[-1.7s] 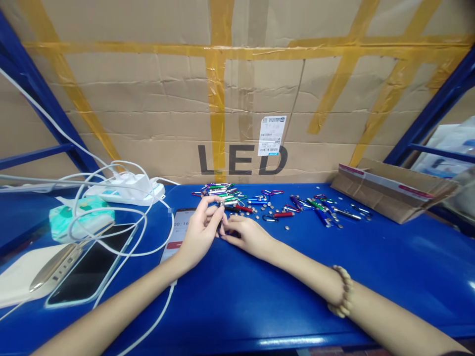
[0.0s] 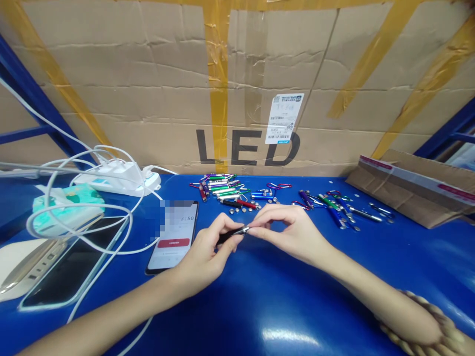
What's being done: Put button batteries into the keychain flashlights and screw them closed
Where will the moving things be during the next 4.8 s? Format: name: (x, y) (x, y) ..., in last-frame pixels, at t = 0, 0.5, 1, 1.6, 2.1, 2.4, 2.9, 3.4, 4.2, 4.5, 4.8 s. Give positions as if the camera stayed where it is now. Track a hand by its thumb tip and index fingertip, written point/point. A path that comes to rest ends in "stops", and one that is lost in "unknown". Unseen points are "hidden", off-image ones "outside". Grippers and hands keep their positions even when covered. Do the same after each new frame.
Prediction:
black keychain flashlight: (230, 234) (242, 251) (241, 244) (247, 260) (238, 245) (235, 247) (246, 260) (244, 251) (224, 230) (228, 234) (235, 234)
small flashlight end cap: (246, 229) (253, 249) (255, 243) (255, 259) (254, 244) (253, 244) (254, 259) (254, 247) (255, 257) (252, 255) (271, 215)
left hand: (240, 234)/(241, 233) (243, 252)/(244, 263) (242, 246)/(256, 243) (238, 258)/(243, 272) (246, 247)/(250, 243) (248, 247)/(252, 244) (242, 260)/(243, 272) (243, 251)/(246, 260) (237, 225)/(241, 218) (244, 233)/(243, 228) (244, 233)/(241, 230)
right hand: (248, 229)/(249, 232) (253, 251)/(260, 270) (253, 241)/(257, 266) (251, 257)/(265, 277) (251, 250)/(250, 233) (262, 246)/(254, 246) (257, 257)/(260, 273) (252, 243)/(259, 265) (259, 266)/(251, 253) (254, 261)/(245, 257) (276, 216)/(274, 216)

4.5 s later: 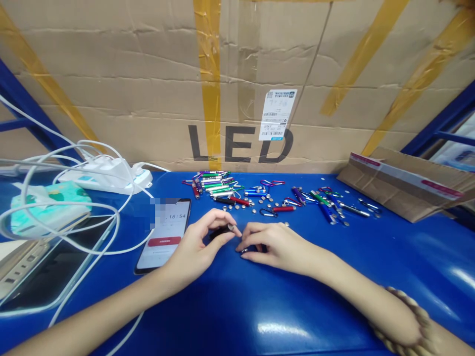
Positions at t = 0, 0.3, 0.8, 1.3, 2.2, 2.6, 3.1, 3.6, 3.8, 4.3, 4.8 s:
black keychain flashlight: (219, 231) (226, 231) (225, 227) (225, 228) (226, 235) (226, 240) (225, 239) (226, 241) (225, 245) (238, 255) (226, 240)
small flashlight end cap: (243, 251) (263, 211) (309, 204) hidden hidden hidden hidden hidden hidden hidden hidden
small flashlight end cap: hidden hidden hidden hidden (285, 194) (288, 191) (265, 205) (240, 238) (241, 242) (243, 257) (239, 236)
left hand: (235, 230)/(234, 225) (235, 230)/(232, 227) (237, 229)/(234, 224) (236, 228)/(234, 224) (241, 237)/(245, 230) (244, 242)/(244, 243) (243, 243)/(244, 243) (241, 245)/(243, 250) (240, 246)/(245, 251) (230, 251)/(239, 261) (237, 240)/(243, 241)
right hand: (246, 257)/(237, 254) (268, 212)/(266, 213) (313, 207)/(315, 208) (287, 202)/(279, 202) (284, 195)/(283, 192) (285, 191)/(286, 193) (264, 207)/(267, 207) (242, 236)/(242, 237) (241, 240)/(242, 243) (237, 262)/(251, 278) (262, 209)/(266, 212)

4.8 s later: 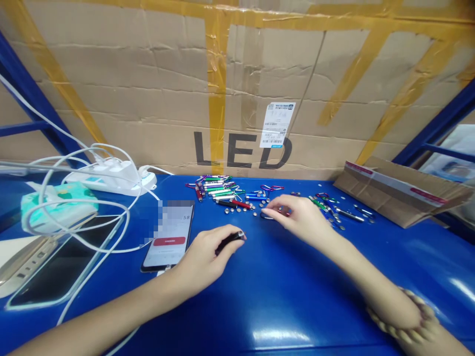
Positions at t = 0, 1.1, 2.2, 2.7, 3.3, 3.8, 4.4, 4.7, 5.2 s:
black keychain flashlight: (230, 239) (229, 228) (223, 236) (226, 237) (228, 241) (225, 238) (229, 242) (225, 230) (188, 185)
small flashlight end cap: (242, 235) (231, 221) (224, 223) (228, 229) (232, 236) (229, 227) (232, 236) (226, 224) hidden
black carabiner clip: (266, 216) (268, 208) (241, 241) (239, 243) (244, 247) (254, 227) (242, 235) (238, 227) (188, 176)
left hand: (241, 239)/(246, 241) (238, 224)/(234, 238) (234, 231)/(223, 240) (236, 234)/(227, 245) (235, 240)/(227, 252) (246, 249)/(230, 249) (230, 248)/(230, 248) (236, 241)/(227, 238) (202, 185)/(198, 185)
right hand: (263, 212)/(267, 214) (266, 209)/(265, 212) (245, 244)/(234, 233) (240, 248)/(239, 246) (240, 249)/(246, 261) (253, 231)/(251, 242) (245, 240)/(246, 247) (254, 227)/(250, 240) (271, 204)/(268, 213)

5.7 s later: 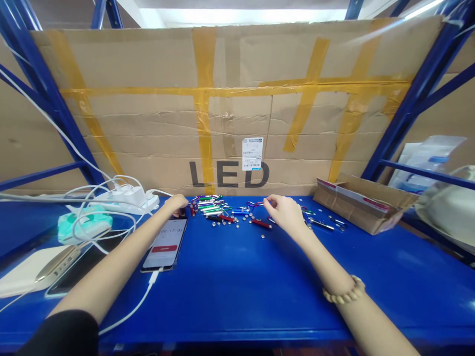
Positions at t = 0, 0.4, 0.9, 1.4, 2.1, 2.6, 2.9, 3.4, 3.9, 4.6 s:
black keychain flashlight: (214, 218) (216, 218) (211, 228) (206, 251) (208, 252) (209, 258) (211, 250) (208, 244) (209, 246) (209, 251)
silver button battery: hidden hidden (236, 229) (235, 233) (213, 247) hidden hidden hidden hidden hidden
silver button battery: hidden hidden hidden hidden hidden hidden hidden (249, 223) (224, 234) (213, 247)
left hand: (195, 197)/(192, 195) (214, 219)/(217, 217) (210, 231)/(214, 227) (207, 259)/(212, 254) (212, 258)/(210, 256) (212, 263)/(214, 262) (214, 255)/(211, 251) (216, 247)/(218, 249) (218, 253)/(221, 251) (217, 253)/(222, 255)
right hand: (266, 200)/(266, 205) (250, 223)/(245, 220) (235, 228)/(237, 226) (236, 232)/(235, 232) (221, 251)/(214, 249) (217, 261)/(218, 261) (235, 224)/(237, 220) (249, 223)/(249, 223) (225, 234)/(226, 234) (218, 249)/(214, 248)

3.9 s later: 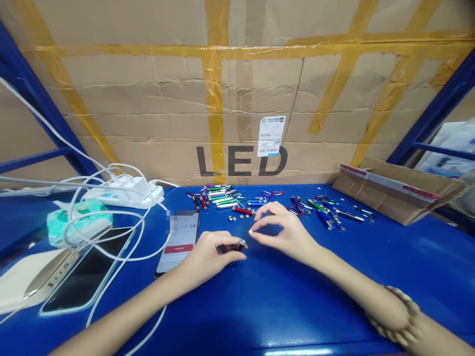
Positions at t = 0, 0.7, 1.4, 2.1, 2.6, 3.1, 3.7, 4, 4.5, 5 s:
black keychain flashlight: (233, 246) (233, 252) (228, 233) (233, 245) (233, 243) (231, 248) (228, 238) (231, 241) (233, 245) (233, 247)
silver button battery: (251, 232) (242, 250) hidden hidden hidden hidden hidden hidden hidden hidden
silver button battery: hidden hidden hidden (253, 228) (243, 237) (240, 241) hidden hidden hidden hidden
silver button battery: hidden hidden hidden hidden hidden hidden (253, 245) (253, 246) (244, 241) (244, 242)
left hand: (245, 255)/(248, 251) (245, 255)/(250, 256) (238, 234)/(238, 236) (241, 248)/(249, 250) (243, 248)/(247, 250) (243, 251)/(245, 257) (237, 239)/(240, 236) (240, 243)/(243, 241) (242, 249)/(248, 251) (242, 249)/(246, 253)
right hand: (252, 232)/(253, 232) (250, 253)/(243, 250) (251, 225)/(244, 218) (254, 229)/(254, 229) (249, 240)/(245, 239) (245, 243)/(239, 243) (256, 251)/(252, 247) (253, 248)/(254, 245) (248, 243)/(246, 242) (250, 246)/(246, 246)

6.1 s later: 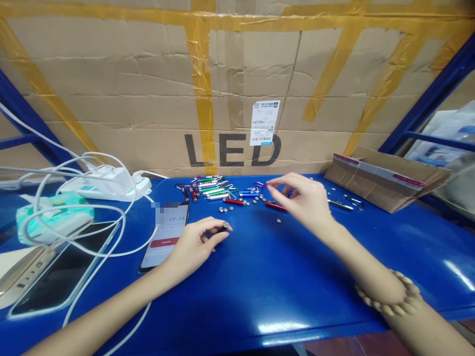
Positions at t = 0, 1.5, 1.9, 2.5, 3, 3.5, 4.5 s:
black keychain flashlight: (219, 230) (222, 231) (223, 234) (224, 234) (222, 239) (229, 245) (229, 244)
small flashlight end cap: hidden (257, 199) (255, 198) (248, 205) (236, 232) (241, 244) (241, 240)
left hand: (228, 232)/(232, 233) (231, 232)/(232, 232) (234, 236)/(234, 236) (234, 236)/(236, 236) (232, 238)/(239, 239) (230, 246)/(240, 249) (232, 246)/(239, 239)
right hand: (272, 187)/(268, 187) (258, 201)/(258, 198) (254, 200)/(255, 199) (250, 207)/(249, 201) (235, 231)/(235, 230) (242, 244)/(244, 251) (244, 216)/(247, 232)

